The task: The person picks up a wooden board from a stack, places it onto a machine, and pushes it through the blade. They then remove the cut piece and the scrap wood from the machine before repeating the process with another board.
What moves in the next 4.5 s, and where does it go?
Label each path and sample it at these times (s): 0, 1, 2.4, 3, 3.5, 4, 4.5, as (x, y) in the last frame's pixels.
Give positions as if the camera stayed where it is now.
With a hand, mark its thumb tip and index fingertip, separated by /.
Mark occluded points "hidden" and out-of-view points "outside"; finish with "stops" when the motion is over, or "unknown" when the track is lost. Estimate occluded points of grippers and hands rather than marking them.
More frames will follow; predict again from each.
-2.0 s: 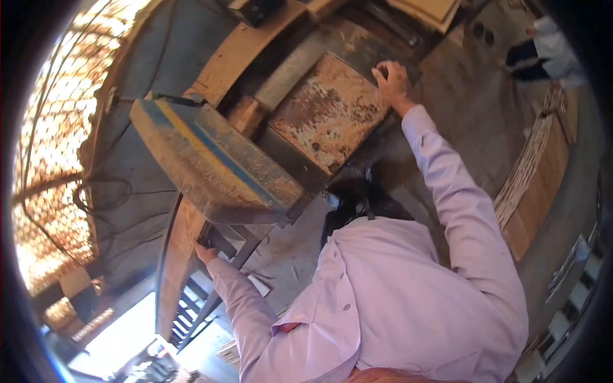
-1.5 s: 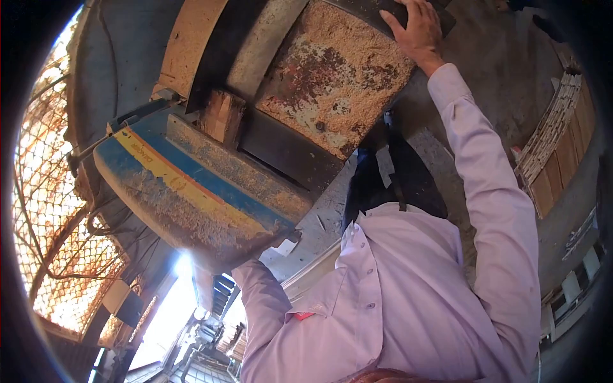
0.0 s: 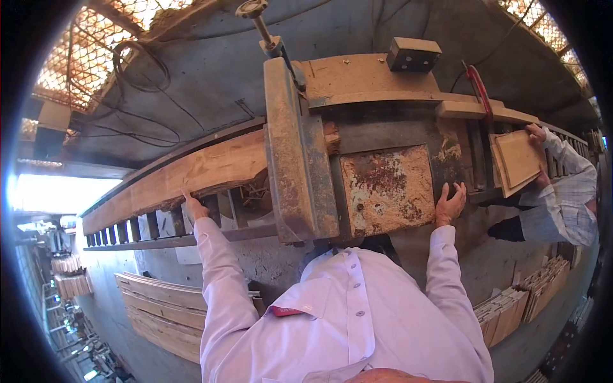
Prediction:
long stacked wooden boards: (196, 172) (203, 174) (337, 147) (349, 152) (213, 220) stops
small rough wood offcut: hidden hidden (383, 145) (460, 185) (263, 263) (267, 300) hidden
left hand: (183, 188)/(191, 190) (206, 194)/(219, 197) (263, 191)/(262, 187) (235, 222)/(238, 221) (210, 287)/(227, 258) (261, 302)/(264, 300) (235, 245)/(241, 243)
right hand: (447, 185)/(456, 184) (449, 188)/(458, 187) (387, 154)/(386, 154) (462, 202)/(449, 190) (296, 281)/(284, 247) (315, 270)/(301, 252) (434, 185)/(439, 179)

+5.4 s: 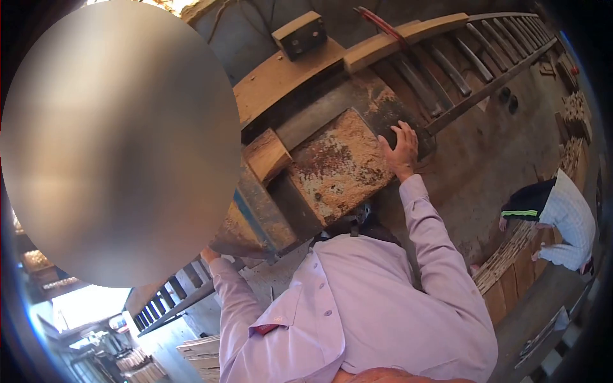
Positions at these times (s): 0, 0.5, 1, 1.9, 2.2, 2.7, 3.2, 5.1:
long stacked wooden boards: (264, 157) (263, 154) (276, 139) (240, 155) (179, 220) (237, 157) (234, 162) (164, 254)
left hand: (198, 235)/(203, 229) (227, 231)/(229, 224) (198, 231)/(205, 229) (200, 234)/(205, 233) stops
right hand: (383, 138)/(396, 126) (375, 129)/(388, 117) (362, 113)/(376, 103) (355, 101)/(368, 94) (352, 101)/(368, 94) (355, 101)/(370, 94) (353, 100)/(368, 94) (378, 131)/(387, 119)

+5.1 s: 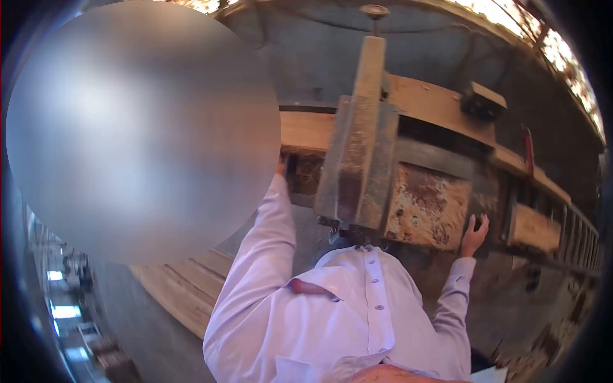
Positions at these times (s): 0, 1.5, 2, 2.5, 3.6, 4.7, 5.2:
long stacked wooden boards: (302, 131) (431, 158) (419, 153) (417, 150) (271, 128) (236, 131) (255, 128)
short cut board section: hidden hidden hidden hidden hidden (450, 197) (515, 221)
left hand: (276, 143)/(279, 146) (318, 151)/(326, 154) (315, 147)/(323, 151) (280, 143)/(285, 144) (278, 144)/(282, 143) (293, 155)/(287, 143) (282, 143)/(293, 144)
right hand: (477, 216)/(485, 214) (479, 185)/(491, 192) (481, 184)/(492, 190) (481, 185)/(491, 190) (485, 189)/(486, 186) (446, 207)/(443, 207) (535, 241)/(532, 243)

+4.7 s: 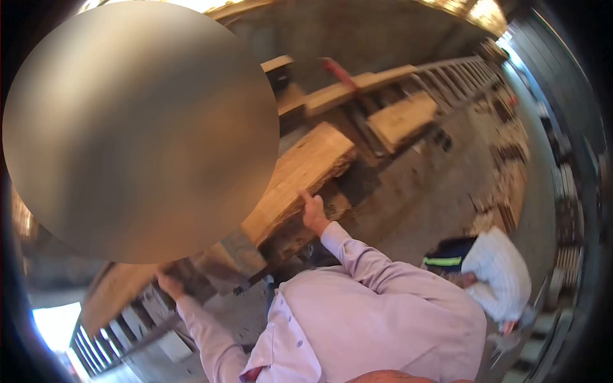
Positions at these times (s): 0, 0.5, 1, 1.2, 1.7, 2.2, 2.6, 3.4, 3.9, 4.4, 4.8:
long stacked wooden boards: (120, 290) (128, 277) (100, 319) (126, 285) (238, 181) (246, 179) (239, 178) (162, 238) (157, 244) (232, 183) (237, 179)
short cut board section: (299, 177) (372, 134) (403, 117) stops
left hand: (167, 269)/(156, 265) (151, 269)/(160, 261) (159, 272)/(154, 270) (161, 264)/(163, 265) (159, 279)/(156, 273) (156, 266)/(160, 259) (166, 260)/(175, 251) (148, 274)/(151, 268) (148, 274)/(153, 268) (157, 273)/(155, 269) (150, 272)/(153, 268)
right hand: (297, 193)/(296, 194) (399, 133)/(400, 135) (349, 167)/(364, 156) (322, 174)/(335, 160) (312, 164)/(326, 150) (305, 149)/(316, 141) (306, 141)/(317, 136) (303, 139)/(317, 133) (303, 139)/(317, 134) (308, 140)/(318, 135) (317, 139)/(325, 134)

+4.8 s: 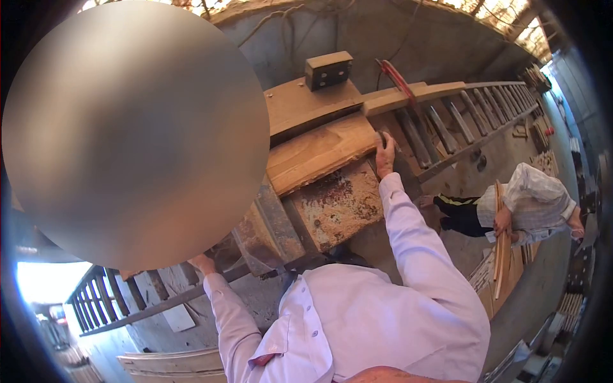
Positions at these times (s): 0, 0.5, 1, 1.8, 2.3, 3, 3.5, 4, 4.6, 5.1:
long stacked wooden boards: (297, 163) (148, 260) (149, 257) (191, 216) (287, 167) (294, 162) (307, 155) (292, 165) (284, 167) (284, 168)
short cut board section: hidden (321, 153) (342, 185) (444, 124) stops
left hand: (182, 243)/(184, 239) (183, 244)/(185, 240) (182, 243)/(187, 240) (186, 243)/(181, 239) (206, 236)/(211, 231) (216, 230)/(221, 226) (202, 234)/(206, 234) (206, 228)/(209, 229) (198, 228)/(205, 231) (199, 227)/(206, 231)
right hand: (380, 138)/(386, 135) (322, 165)/(316, 168) (357, 192)/(356, 189) (406, 161)/(413, 155) (382, 164)/(397, 154) (380, 156)/(394, 148) (375, 144)/(384, 139) (371, 142)/(380, 138) stops

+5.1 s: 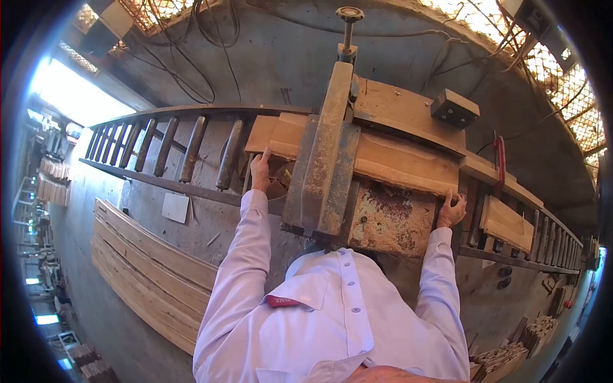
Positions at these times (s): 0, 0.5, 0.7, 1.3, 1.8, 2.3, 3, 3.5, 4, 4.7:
long stacked wooden boards: (375, 156) (374, 158) (368, 159) (367, 161) (370, 158) (230, 152) (188, 141) (185, 174) (270, 184) (458, 212)
short cut board section: hidden hidden hidden hidden hidden (398, 165) (403, 168) (403, 168) (475, 205) (544, 253)
left hand: (269, 147)/(272, 155) (272, 151)/(271, 153) (266, 147)/(271, 153) (261, 150)/(265, 150) (267, 146)/(270, 150) (215, 168)/(215, 164) (181, 153)/(180, 151) (188, 204)/(180, 200) unknown
right hand: (450, 190)/(458, 194) (455, 195)/(456, 192) (445, 201)/(448, 201) (402, 183)/(413, 173) (405, 181)/(412, 175) (413, 176)/(412, 175) (412, 176)/(411, 175) (395, 190)/(408, 181) unknown

